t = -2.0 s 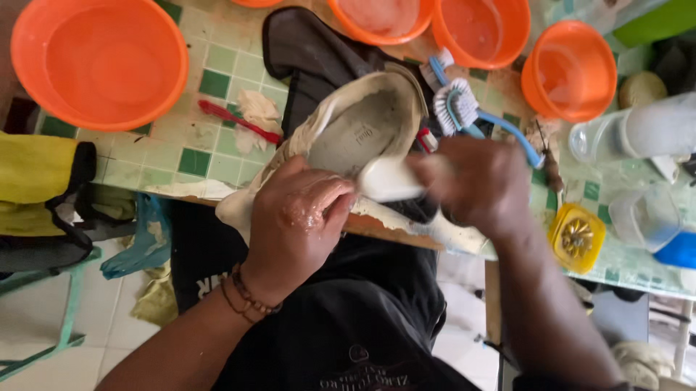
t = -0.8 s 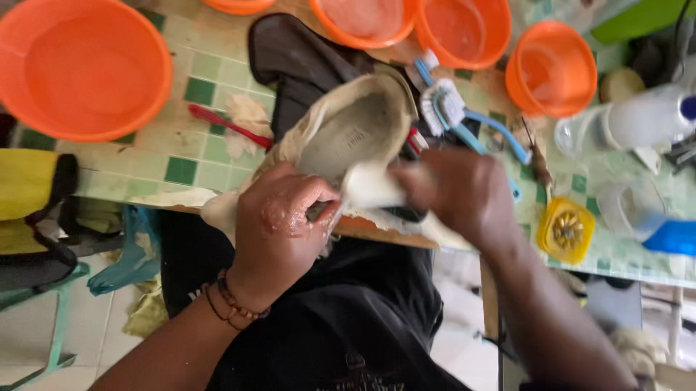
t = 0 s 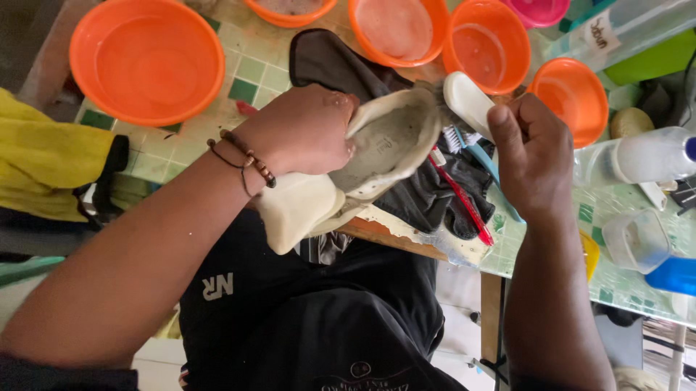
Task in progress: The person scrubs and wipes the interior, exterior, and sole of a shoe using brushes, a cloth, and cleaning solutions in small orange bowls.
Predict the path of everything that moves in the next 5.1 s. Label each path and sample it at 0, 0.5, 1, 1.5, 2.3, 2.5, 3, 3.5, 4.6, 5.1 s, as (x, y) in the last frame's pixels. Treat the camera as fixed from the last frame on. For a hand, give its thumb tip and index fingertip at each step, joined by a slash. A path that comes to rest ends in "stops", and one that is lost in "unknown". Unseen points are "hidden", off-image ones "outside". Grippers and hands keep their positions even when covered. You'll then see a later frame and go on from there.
white sneaker: (353, 163) (341, 126) (355, 130) (378, 151) (378, 151) (383, 152) (380, 153) (376, 149) (354, 154) (338, 161)
white scrub brush: (473, 106) (427, 28) (449, 73) (396, 181) (401, 170) (375, 203) (366, 198) (372, 192) (395, 144) (417, 130)
left hand: (364, 152)/(340, 141) (342, 142)/(337, 108) (346, 184)/(351, 102) (365, 182)/(389, 107) (365, 188)/(391, 113) (370, 188)/(398, 115) (370, 176)/(394, 110) (366, 156)/(381, 97) (377, 202)/(392, 171) (360, 192)/(370, 200)
right hand: (497, 112)/(511, 143) (435, 52)/(439, 19) (460, 112)/(450, 82) (384, 206)/(381, 172) (387, 207)/(382, 171) (382, 218)/(366, 196) (369, 212)/(366, 203) (395, 214)/(373, 181) (385, 147)/(454, 139) (447, 126)/(476, 121)

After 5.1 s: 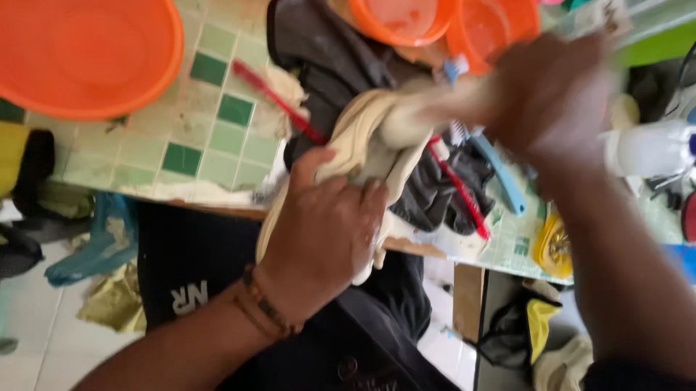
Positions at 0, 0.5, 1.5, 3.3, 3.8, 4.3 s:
white sneaker: (348, 157) (349, 144) (278, 76) hidden hidden hidden
white scrub brush: (430, 114) (470, 57) (451, 12) (383, 175) (365, 198) (364, 193)
left hand: (377, 199)/(384, 204) (379, 197)/(377, 217) (238, 255)/(237, 113) unknown
right hand: (466, 111)/(501, 107) (458, 81)/(550, 90) (486, 98)/(393, 84) (391, 195)/(388, 160) (369, 216)/(363, 183) (367, 221)/(370, 186)

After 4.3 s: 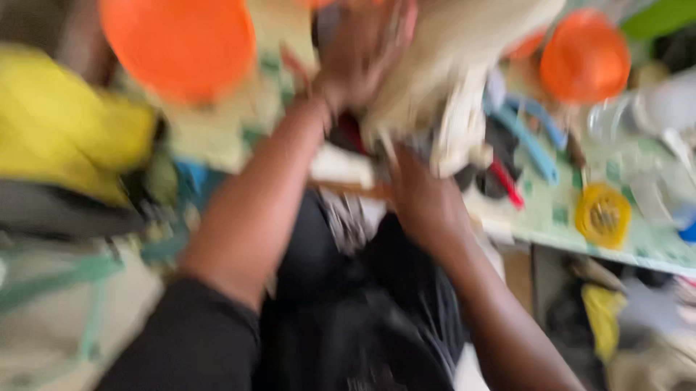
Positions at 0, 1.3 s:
right hand: (393, 171)/(392, 145) (415, 167)/(415, 147)

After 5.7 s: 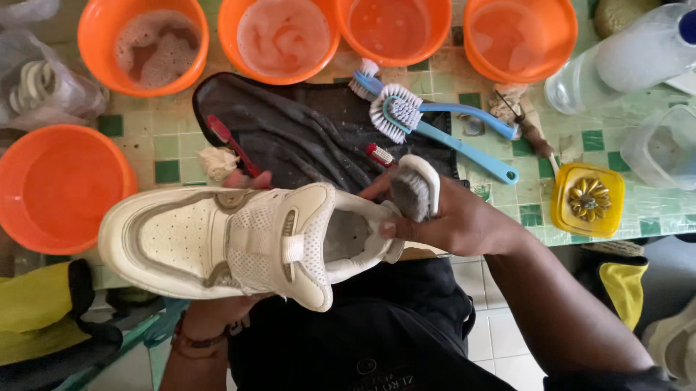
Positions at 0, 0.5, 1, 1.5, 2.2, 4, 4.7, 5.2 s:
white sneaker: (245, 241) (254, 217) (225, 217) (224, 230) (225, 213) (219, 203) (206, 218) (211, 227)
white scrub brush: (415, 187) (407, 223) (374, 272) (294, 49) (316, 242) (317, 207) (308, 241) (304, 267)
left hand: (302, 271)/(284, 215) (243, 265)/(162, 225) (314, 284)/(300, 265) (334, 277)/(308, 263) (323, 261)/(318, 242) (313, 263)/(309, 269) (295, 289)/(290, 270) (290, 290)/(287, 283)
right hand: (383, 240)/(366, 206) (361, 255)/(365, 241) (347, 283)/(339, 265) (290, 55)/(326, 21) (304, 250)/(364, 223) (318, 239)/(345, 194) (287, 264)/(333, 218) (313, 244)/(341, 205)

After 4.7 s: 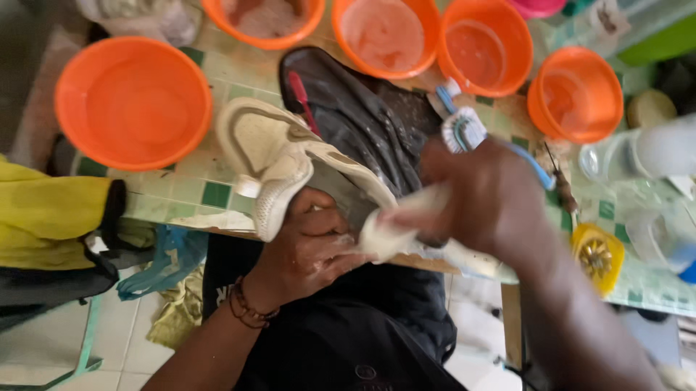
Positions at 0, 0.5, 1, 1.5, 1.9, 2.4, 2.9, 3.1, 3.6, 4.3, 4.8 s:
white sneaker: (299, 174) (293, 185) (305, 189) (305, 174) (336, 195) (334, 195) (352, 189) (332, 195) (336, 197) (352, 193) (341, 209)
white scrub brush: (402, 219) (370, 246) (460, 145) (497, 180) (469, 168) (473, 143) (495, 190) (460, 236) (432, 234) (455, 189) (411, 172)
left hand: (370, 263)/(365, 244) (357, 264)/(351, 257) (369, 276)/(349, 257) (346, 221)/(328, 237) (385, 228)/(377, 237) (373, 220)/(355, 247) (376, 238)/(357, 250) (358, 254)/(352, 252) (402, 268)/(408, 267) (367, 186)/(385, 166) (365, 196)/(383, 195)
right hand: (376, 236)/(432, 205) (384, 227)/(422, 198) (442, 141)/(509, 122) (501, 178)/(527, 173) (429, 187)/(499, 183) (439, 161)/(508, 138) (486, 197)/(524, 174) (453, 246)/(494, 218) (424, 245)/(477, 215) (446, 201)/(490, 174) (403, 206)/(448, 168)

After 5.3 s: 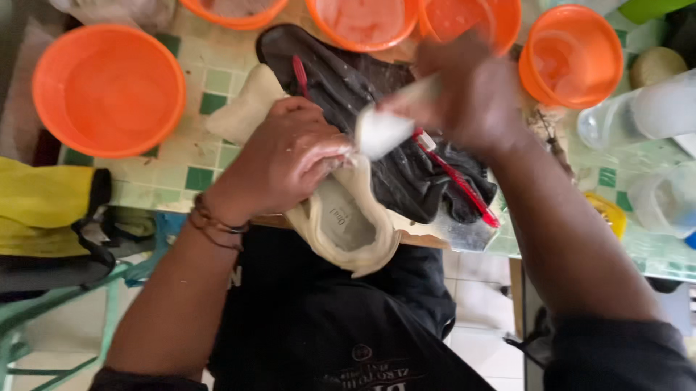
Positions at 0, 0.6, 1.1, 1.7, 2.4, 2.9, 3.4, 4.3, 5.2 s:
white sneaker: (321, 190) (321, 196) (309, 195) (324, 182) (294, 219) (291, 205) (291, 205) (295, 200) (284, 206)
white scrub brush: (394, 119) (468, 136) (366, 163) (359, 279) (406, 254) (415, 202) (350, 171) stops
red toothbrush with white bristles: (457, 179) (457, 179) (457, 179) (457, 179) (457, 179) (457, 179) (466, 183) (265, 232) (275, 269)
left hand: (336, 167)/(361, 174) (342, 236)/(348, 210) (325, 252)/(306, 270) (322, 255)/(325, 239) (302, 266)/(294, 213) (291, 232)/(287, 180) (296, 220)/(293, 187) (288, 199)/(298, 203) (308, 241)/(344, 245)
right hand: (387, 159)/(409, 122) (495, 154)/(466, 158) (354, 188)/(381, 189) (349, 257)/(357, 231) (380, 267)/(400, 208) (411, 218)/(424, 177) (491, 209)/(490, 204) (335, 190)/(386, 195) (332, 230)/(376, 219)

